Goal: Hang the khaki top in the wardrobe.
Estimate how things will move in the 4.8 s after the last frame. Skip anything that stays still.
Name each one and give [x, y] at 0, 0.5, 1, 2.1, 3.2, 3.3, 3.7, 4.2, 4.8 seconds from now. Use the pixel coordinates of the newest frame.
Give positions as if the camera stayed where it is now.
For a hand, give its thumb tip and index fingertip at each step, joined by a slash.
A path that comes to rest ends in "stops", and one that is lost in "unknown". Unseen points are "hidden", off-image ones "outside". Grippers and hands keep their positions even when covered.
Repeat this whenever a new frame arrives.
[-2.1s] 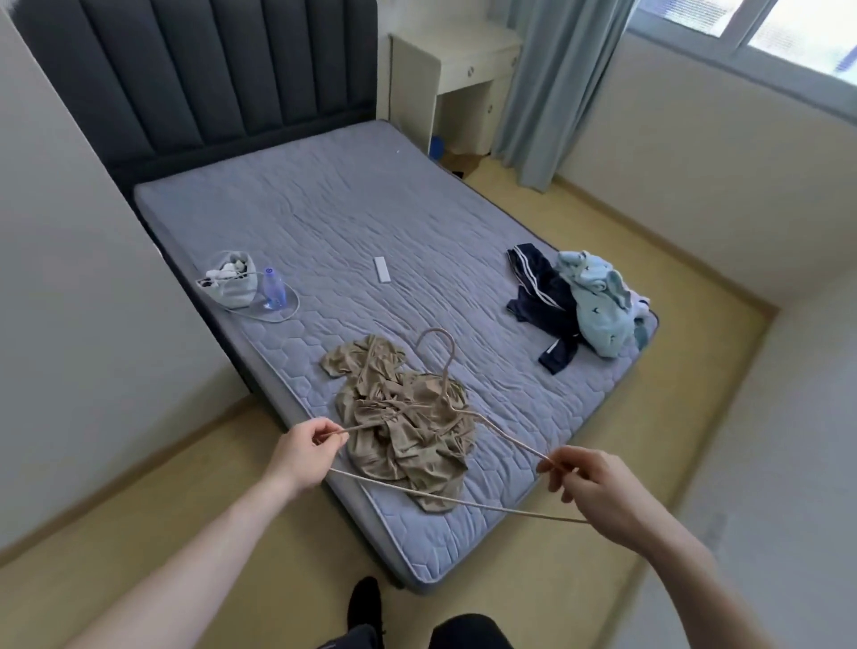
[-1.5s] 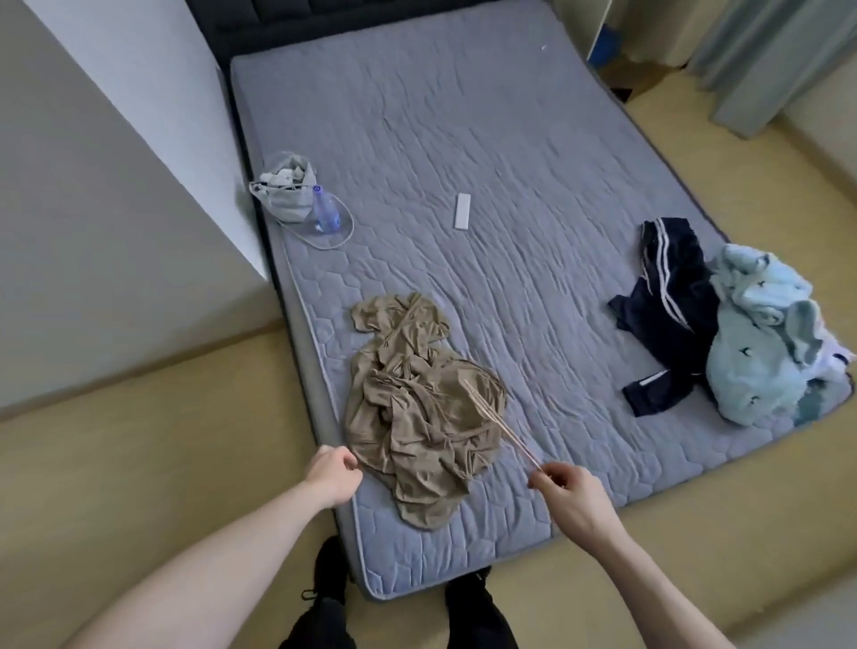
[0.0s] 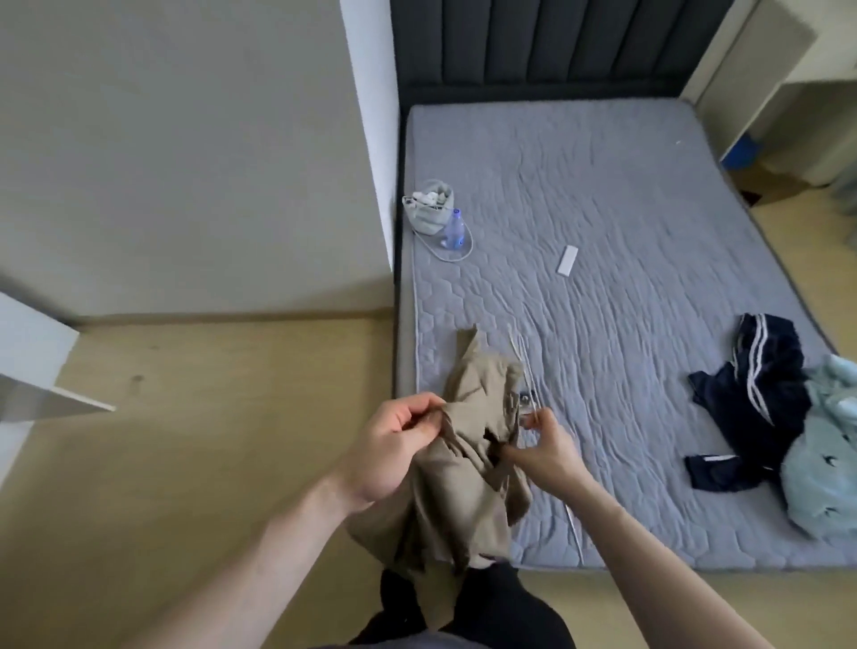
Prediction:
rose-gold wire hanger: [530, 388] [396, 341] [306, 122] [350, 398] [290, 358] [322, 593] [329, 247] [336, 243] [401, 249]
khaki top: [453, 468] [387, 467] [429, 372] [251, 425] [272, 448] [282, 438] [366, 413] [425, 419] [398, 398]
left hand: [444, 417]/[458, 430] [284, 456]/[288, 471] [385, 474]/[361, 436] [141, 199]/[188, 230] [168, 290]/[179, 321] [203, 291]/[254, 302] [170, 343]/[196, 335] [333, 529]/[355, 451] [182, 366]/[194, 373]
right hand: [495, 449]/[522, 432] [392, 391]/[384, 401] [352, 282]/[343, 304] [295, 506]/[354, 464] [215, 516]/[296, 451] [187, 479]/[263, 419] [351, 361]/[352, 371] [365, 334]/[328, 352] [441, 352]/[412, 340]

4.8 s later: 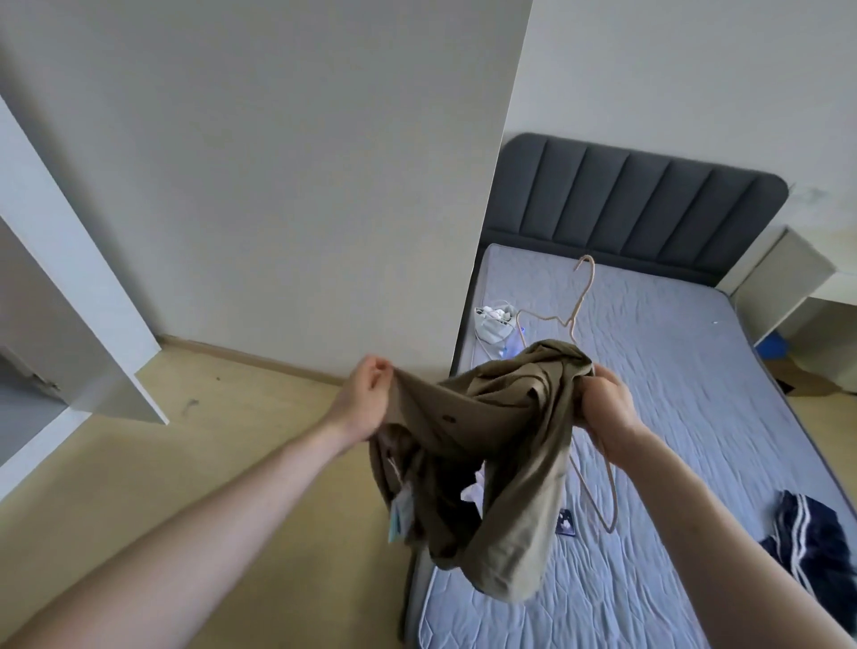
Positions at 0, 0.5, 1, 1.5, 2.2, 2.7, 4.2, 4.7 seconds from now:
rose-gold wire hanger: [570, 327] [598, 382] [527, 350] [600, 322] [535, 334] [527, 323] [548, 356] [528, 358]
khaki top: [489, 455] [444, 440] [412, 479] [473, 503] [415, 467] [403, 495] [381, 472] [354, 463]
left hand: [388, 369]/[394, 375] [437, 294]/[440, 306] [484, 302]/[476, 309] [373, 419]/[380, 420] [491, 363]/[489, 355] [385, 416]/[361, 402] [381, 315]/[395, 311] [356, 302]/[368, 298]
right hand: [579, 401]/[566, 385] [557, 425]/[569, 409] [488, 399]/[521, 405] [558, 375]/[599, 388] [467, 414]/[513, 394] [499, 398]/[518, 378] [594, 390]/[578, 422] [585, 388]/[567, 426]

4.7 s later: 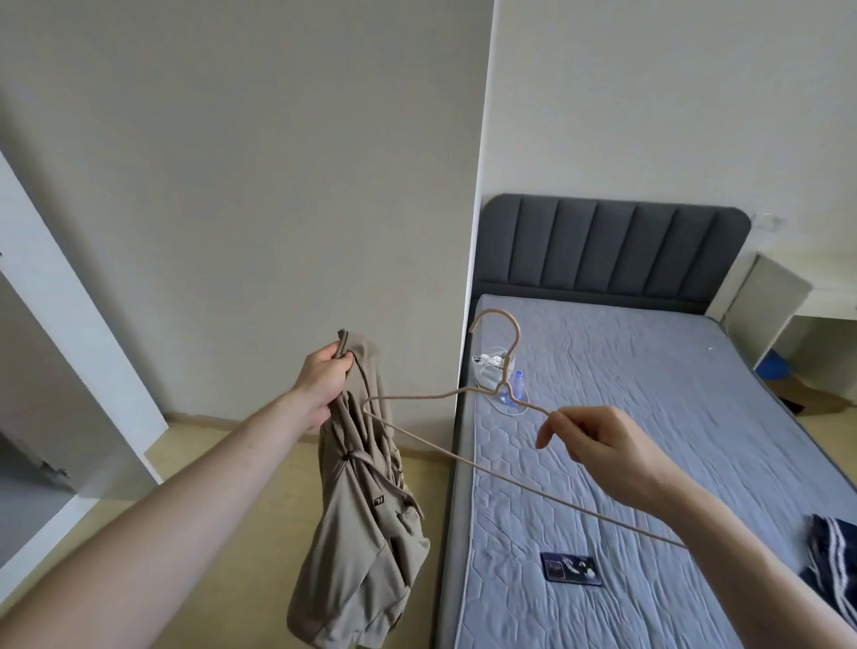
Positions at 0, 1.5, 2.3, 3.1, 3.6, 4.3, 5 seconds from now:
rose-gold wire hanger: [502, 389] [528, 321] [460, 276] [479, 311] [463, 273] [466, 299] [452, 292]
khaki top: [359, 508] [437, 427] [404, 427] [440, 414] [490, 437] [476, 420] [482, 413]
left hand: [352, 357]/[362, 353] [471, 307]/[466, 319] [405, 262]/[410, 266] [420, 305]/[416, 313] [426, 301]/[430, 312] [435, 332]/[443, 349] [415, 317]/[432, 333]
right hand: [554, 411]/[543, 447] [548, 470]/[547, 482] [593, 437]/[579, 436] [589, 309]/[580, 318] [453, 403]/[456, 414] [490, 421]/[473, 411] [538, 317]/[533, 326]

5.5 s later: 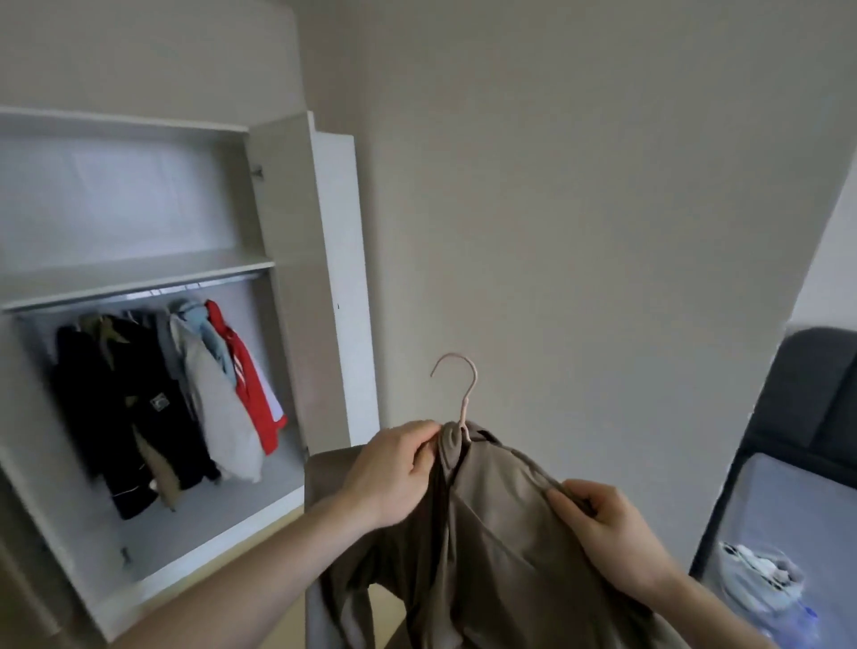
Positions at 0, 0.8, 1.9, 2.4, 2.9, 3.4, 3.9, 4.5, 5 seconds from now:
rose-gold wire hanger: [463, 427] [300, 317] [269, 287] [261, 289] [249, 285] [234, 284] hidden hidden hidden
khaki top: [475, 555] [273, 383] [265, 325] [259, 329] [259, 322] [252, 323] [241, 327] [240, 336] [235, 330]
left hand: [432, 442]/[444, 450] [221, 354]/[229, 341] [167, 290]/[167, 282] [172, 274]/[171, 265] [184, 269]/[177, 273] stops
right hand: [547, 491]/[570, 527] [334, 361]/[339, 385] [288, 313]/[286, 318] [276, 310]/[275, 314] [265, 303]/[266, 306] [251, 300]/[251, 304] [232, 302]/[230, 309] [232, 318]/[236, 326] [236, 327]/[239, 329]

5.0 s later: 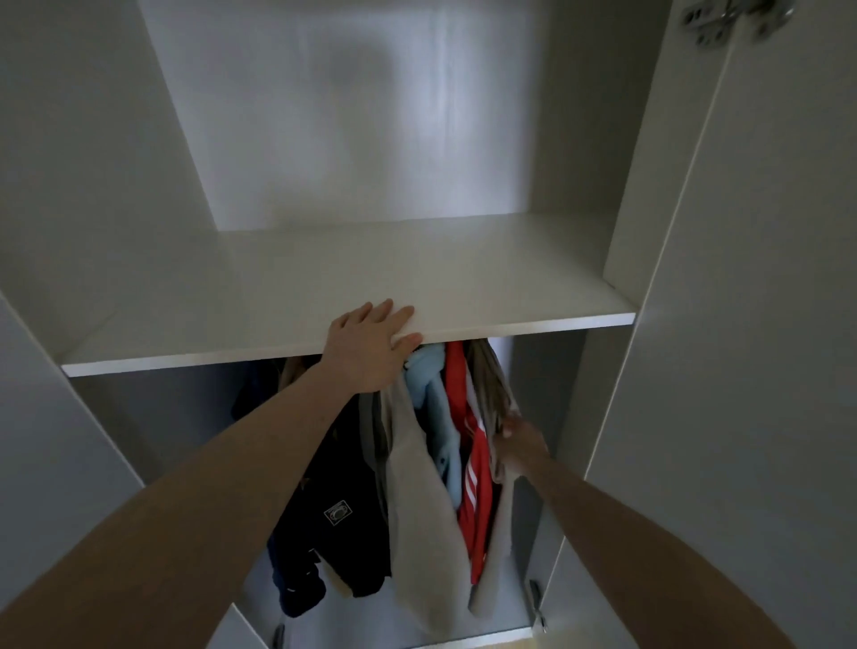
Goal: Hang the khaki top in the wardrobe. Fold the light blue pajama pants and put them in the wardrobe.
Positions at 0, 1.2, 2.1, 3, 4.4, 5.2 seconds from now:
khaki top: [497, 462] outside hidden hidden hidden hidden

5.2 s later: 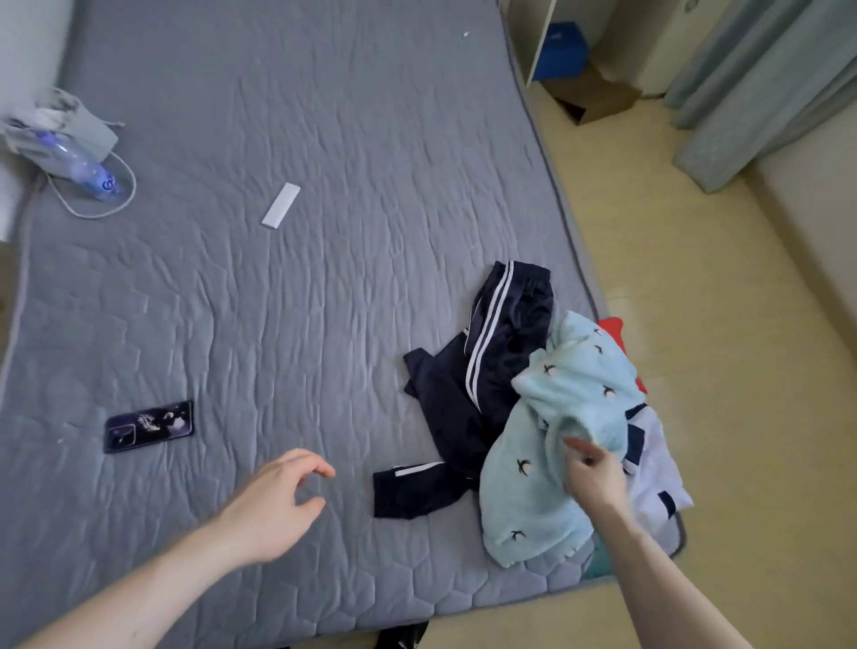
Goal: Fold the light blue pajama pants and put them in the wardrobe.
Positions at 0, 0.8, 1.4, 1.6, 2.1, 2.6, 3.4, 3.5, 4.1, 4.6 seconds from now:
light blue pajama pants: [552, 435] outside outside outside outside outside outside outside outside outside
left hand: [319, 500]/[332, 482] outside unknown

